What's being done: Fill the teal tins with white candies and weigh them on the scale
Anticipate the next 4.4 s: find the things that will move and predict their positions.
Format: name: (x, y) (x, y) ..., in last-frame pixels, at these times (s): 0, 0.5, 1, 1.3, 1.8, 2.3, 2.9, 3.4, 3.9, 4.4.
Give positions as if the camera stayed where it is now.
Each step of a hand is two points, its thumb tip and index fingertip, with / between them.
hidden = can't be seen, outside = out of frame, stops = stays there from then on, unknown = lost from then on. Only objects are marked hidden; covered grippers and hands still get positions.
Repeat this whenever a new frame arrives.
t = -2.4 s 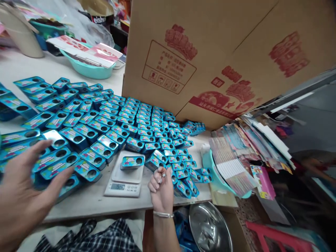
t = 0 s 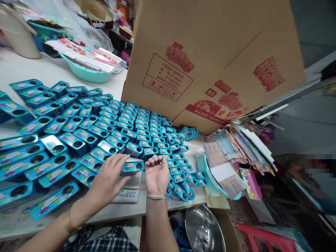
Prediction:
teal candy tin: (133, 167) (150, 178) (153, 174) (152, 176) (147, 173) (152, 178) (141, 171) (135, 170) (135, 170) (135, 167)
handful of white candies: hidden hidden hidden hidden (164, 175) (166, 178) (185, 177) (186, 184) (197, 192) (192, 213)
left hand: (128, 174)/(130, 157) (136, 176)/(152, 166) (142, 176)/(154, 167) (140, 176)/(153, 167) (144, 177)/(146, 165) (152, 182)/(153, 171) (141, 176)/(139, 163) (130, 175)/(122, 147) (133, 168)/(128, 143) (136, 171)/(143, 153)
right hand: (164, 154)/(161, 160) (163, 166)/(158, 166) (160, 166)/(158, 166) (158, 167)/(156, 165) (170, 169)/(169, 167) (174, 171)/(175, 167) (188, 173)/(191, 171) (190, 179)/(192, 178) (203, 188)/(204, 186) (197, 207)/(196, 205)

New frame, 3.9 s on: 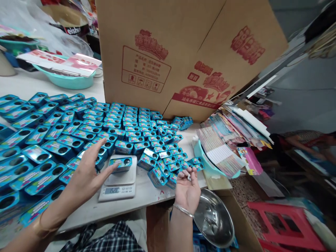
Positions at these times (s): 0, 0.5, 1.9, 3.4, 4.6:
teal candy tin: (120, 165) (124, 162) (133, 174) (177, 181) (122, 168)
handful of white candies: (188, 176) (187, 197) hidden hidden hidden
left hand: (116, 163)/(107, 139) (126, 167)/(130, 149) (124, 175)/(138, 170) (210, 169)/(204, 159) (115, 171)/(126, 156)
right hand: (193, 171)/(194, 169) (191, 190)/(190, 189) (174, 175)/(173, 170) (194, 208)/(191, 204) (179, 189)/(178, 187)

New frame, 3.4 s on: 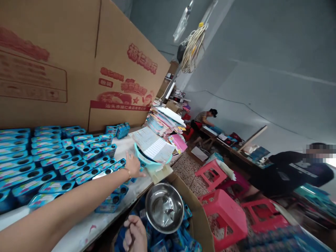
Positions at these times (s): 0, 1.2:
teal candy tin: (109, 204) outside
left hand: (146, 169)/(140, 161) outside
right hand: (132, 222)/(130, 219) (86, 219)/(87, 218)

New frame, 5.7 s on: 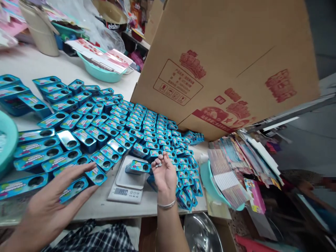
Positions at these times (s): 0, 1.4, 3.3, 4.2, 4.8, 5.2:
teal candy tin: (139, 167) (139, 167) (139, 167) (144, 167) (147, 169) (141, 167)
handful of white candies: (159, 163) hidden (162, 156) (171, 163) (200, 191) (181, 182)

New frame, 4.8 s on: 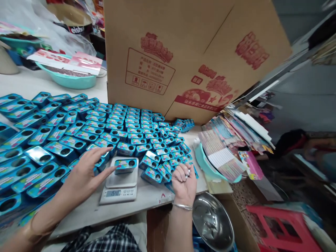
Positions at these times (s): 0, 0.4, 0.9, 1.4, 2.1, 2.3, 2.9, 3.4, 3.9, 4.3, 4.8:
teal candy tin: (125, 165) (126, 165) (137, 161) (137, 159) (127, 165) stops
handful of white candies: (187, 174) (168, 170) (146, 163) (145, 162) (164, 165) (161, 164) (164, 164) (151, 159) (145, 157) (146, 158) (156, 158)
left hand: (115, 167)/(112, 149) (124, 169)/(125, 160) (130, 163)/(143, 158) (133, 163)/(143, 156) (121, 165)/(114, 142) (105, 162)/(91, 133) (114, 167)/(111, 146) (126, 169)/(126, 153) (138, 159)/(140, 158) (141, 159)/(140, 161) (131, 161)/(133, 163)
right hand: (190, 163)/(191, 169) (173, 159)/(173, 164) (153, 155)/(152, 156) (152, 155)/(151, 156) (167, 155)/(168, 159) (166, 155)/(166, 158) (167, 155)/(168, 158) (157, 148)/(155, 152) (152, 148)/(149, 150) (152, 148)/(150, 151) (161, 150)/(161, 152)

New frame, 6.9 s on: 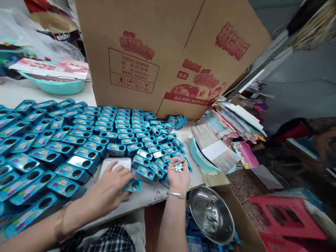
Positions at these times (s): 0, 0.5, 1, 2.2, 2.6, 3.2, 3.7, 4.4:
teal candy tin: (131, 185) (155, 188) (152, 186) stops
teal candy tin: (30, 216) (30, 216) (30, 216) (30, 216) (30, 216) (119, 169) (124, 157) (121, 157)
handful of white candies: (178, 167) (185, 175) (165, 162) (148, 159) (142, 159) (139, 158) (134, 158) (134, 157)
left hand: (126, 188)/(135, 181) (147, 198)/(150, 173) (12, 235)/outside unknown
right hand: (183, 159)/(185, 162) (185, 167)/(191, 167) (165, 155)/(170, 154) (153, 149)/(152, 152) (146, 148)/(143, 151) (143, 146)/(141, 151) (138, 149)/(138, 149) (137, 149)/(137, 148)

